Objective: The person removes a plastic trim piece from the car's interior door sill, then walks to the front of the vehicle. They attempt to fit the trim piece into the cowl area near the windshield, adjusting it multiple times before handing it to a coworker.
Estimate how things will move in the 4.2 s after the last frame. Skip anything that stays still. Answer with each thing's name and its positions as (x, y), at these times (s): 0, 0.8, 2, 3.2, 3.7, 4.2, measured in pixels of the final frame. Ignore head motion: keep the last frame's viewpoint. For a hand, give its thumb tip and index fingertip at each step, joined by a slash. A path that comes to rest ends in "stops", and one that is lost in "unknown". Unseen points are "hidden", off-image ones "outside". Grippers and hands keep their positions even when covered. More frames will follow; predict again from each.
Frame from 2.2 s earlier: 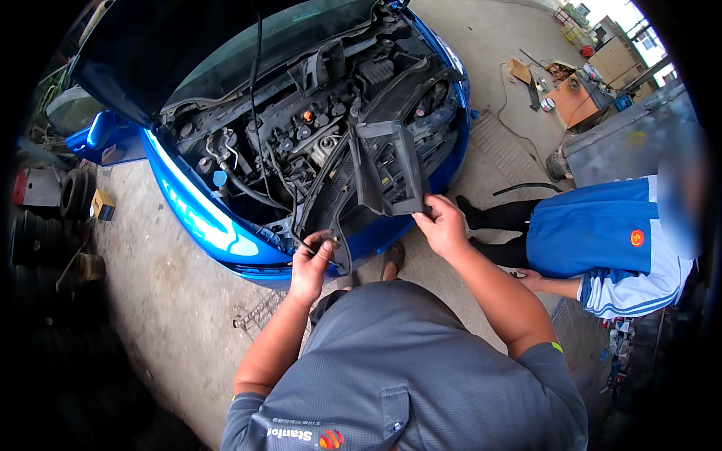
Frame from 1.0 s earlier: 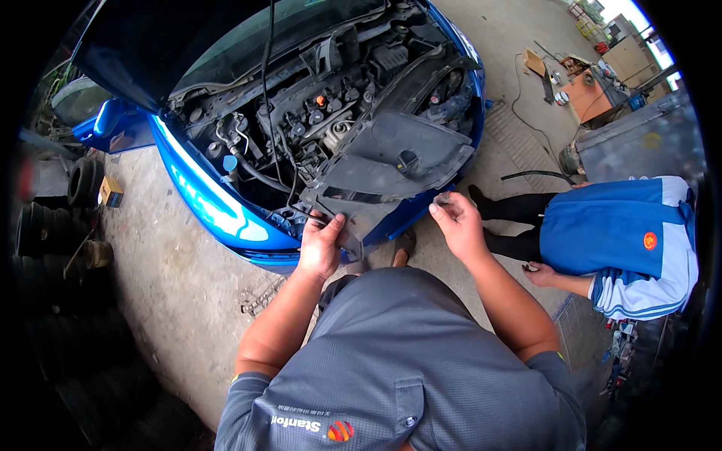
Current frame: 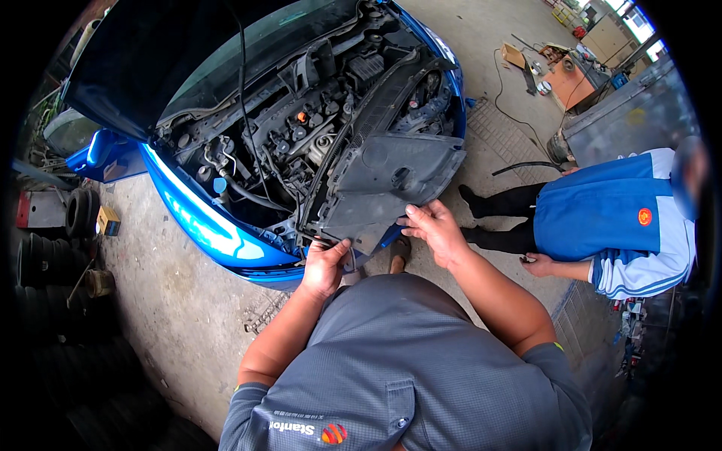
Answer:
dark gray plastic cowl trim piece with round hole: (389, 184) (406, 191) (483, 128) (450, 39) (425, 34) (386, 32)
left hand: (349, 242)/(342, 229) (369, 250)/(361, 231) (473, 155)/(469, 153) (468, 61)/(465, 61) (445, 52)/(440, 52) (410, 48)/(407, 51)
right hand: (409, 207)/(411, 208) (424, 204)/(421, 206) (506, 140)/(501, 143) (532, 87)/(531, 87) (512, 68)/(511, 69) (479, 36)/(478, 36)

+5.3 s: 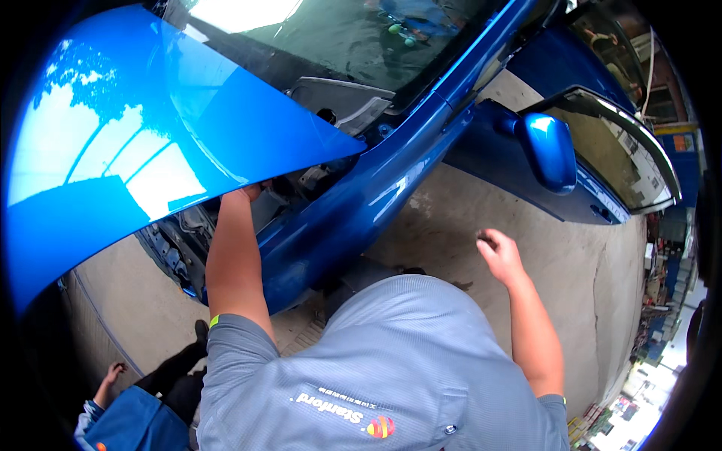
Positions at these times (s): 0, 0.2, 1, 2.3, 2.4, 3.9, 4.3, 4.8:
left hand: (265, 152)/(269, 152) (269, 142)/(270, 142) (261, 171)/(262, 173) (266, 159)/(267, 162) (263, 159)/(265, 162) (256, 182)/(261, 186) (255, 175)/(260, 179) (259, 163)/(265, 169)
right hand: (480, 245)/(481, 235) (452, 169)/(450, 155) (373, 102)/(371, 93) (377, 95)/(373, 87) (381, 96)/(376, 89) (365, 103)/(346, 94) (370, 112)/(351, 102) (348, 133)/(329, 115)

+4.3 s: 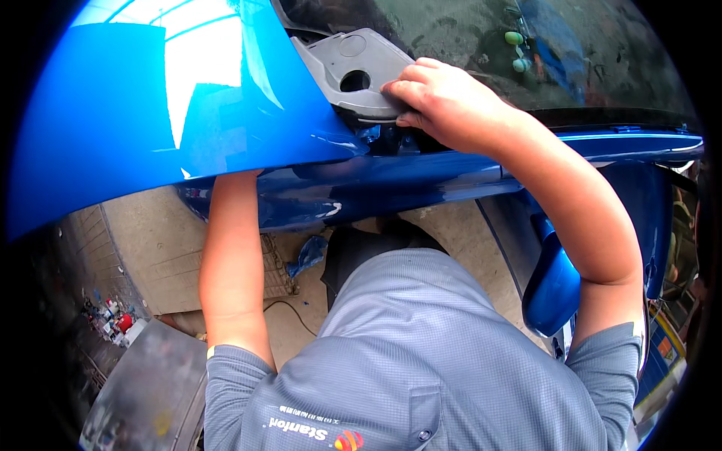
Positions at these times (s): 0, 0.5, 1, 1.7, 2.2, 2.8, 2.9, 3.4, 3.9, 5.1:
dark gray plastic cowl trim piece with round hole: (344, 79) (366, 85) (375, 96) (373, 84) (377, 90) (379, 90) (381, 90) (386, 89) (386, 104) (367, 107)
left hand: (250, 101)/(255, 106) (257, 92)/(263, 99) (261, 88)/(268, 98) (288, 114)/(290, 114) (300, 104)/(293, 92) (302, 105)/(295, 95) (302, 103)/(296, 92) (300, 98)/(291, 90) (301, 125)/(287, 126) (269, 105)/(272, 104)
right hand: (404, 114)/(390, 88) (364, 119)/(362, 81) (361, 115)/(375, 108) (369, 123)/(364, 90) (411, 120)/(410, 89) (423, 128)/(427, 107) (423, 129)/(427, 108) (421, 141)/(422, 124) (439, 117)/(442, 99) (397, 108)/(393, 76)

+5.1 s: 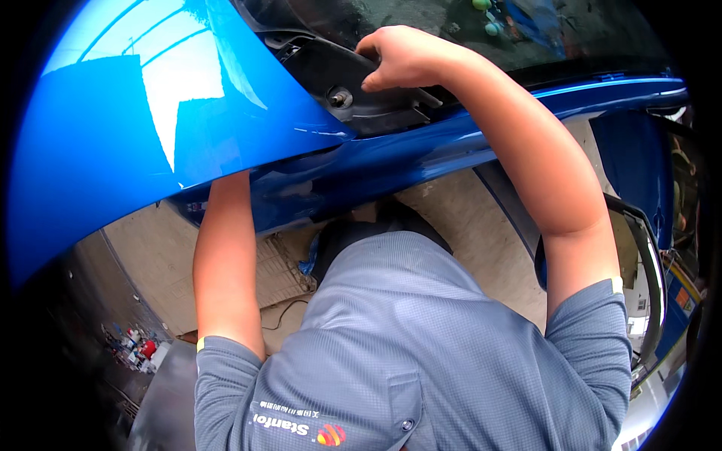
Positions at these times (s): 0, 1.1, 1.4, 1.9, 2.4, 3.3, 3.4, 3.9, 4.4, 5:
dark gray plastic cowl trim piece with round hole: (344, 92) (345, 93) (345, 95) (344, 99) (341, 100) (342, 98) (338, 100) (342, 97) (348, 88) (364, 86)
left hand: (251, 108)/(254, 107) (252, 118)/(254, 111) (266, 130)/(266, 123) (277, 140)/(274, 130) (270, 138)/(267, 128) (271, 134)/(268, 124) (272, 137)/(268, 126) (276, 130)/(273, 119) (266, 127)/(267, 117) (268, 105)/(264, 111)
right hand: (371, 88)/(363, 59) (369, 95)/(355, 79) (363, 99)/(349, 88) (358, 106)/(340, 97) (357, 106)/(343, 95) (356, 107)/(351, 97) (353, 108)/(347, 99) (357, 98)/(351, 84) (387, 76)/(396, 64) (419, 82)/(416, 64)

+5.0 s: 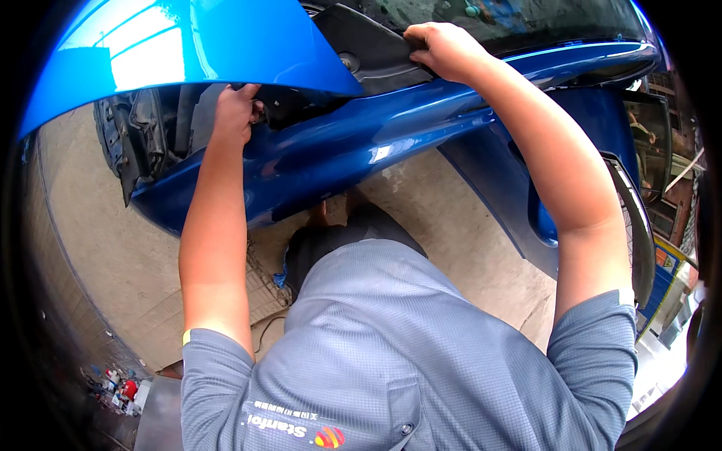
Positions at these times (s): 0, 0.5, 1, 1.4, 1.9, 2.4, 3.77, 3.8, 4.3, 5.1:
dark gray plastic cowl trim piece with round hole: (359, 56) (359, 53) (349, 56) (350, 56) (337, 58) (345, 59) (355, 54) (358, 52) (359, 56) (317, 67)
left hand: (258, 79)/(253, 86) (268, 75)/(266, 82) (259, 74)/(254, 72) (267, 52)/(261, 48) (249, 70)/(242, 66) (248, 79)/(240, 75) (275, 77)/(245, 78) (276, 77)/(245, 78) (274, 79)/(247, 80) (271, 82)/(250, 85)
right hand: (411, 52)/(407, 37) (412, 57)/(419, 48) (406, 60)/(415, 53) (408, 60)/(417, 54) (394, 54)/(403, 48) (411, 58)/(420, 46) (402, 74)/(396, 66) (403, 74)/(396, 65) (411, 65)/(404, 54) (367, 62)/(350, 41)

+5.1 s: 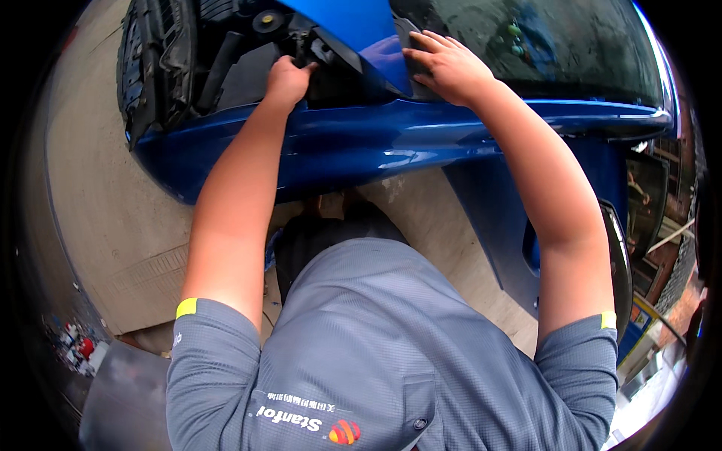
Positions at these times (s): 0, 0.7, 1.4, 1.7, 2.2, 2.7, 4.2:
dark gray plastic cowl trim piece with round hole: (367, 62) (356, 54) (381, 69) (403, 64) (392, 61) (392, 61) (380, 65)
left hand: (315, 63)/(291, 61) (315, 60)/(303, 66) (322, 76)/(308, 77) (303, 63)/(292, 55) (327, 53)/(313, 52) (335, 49)/(317, 53) (351, 82)/(318, 75)
right hand: (419, 71)/(408, 47) (426, 90)/(418, 72) (429, 99)/(432, 87) (444, 89)/(444, 76) (444, 70)/(441, 56) (439, 74)/(426, 56) (452, 117)/(451, 97)

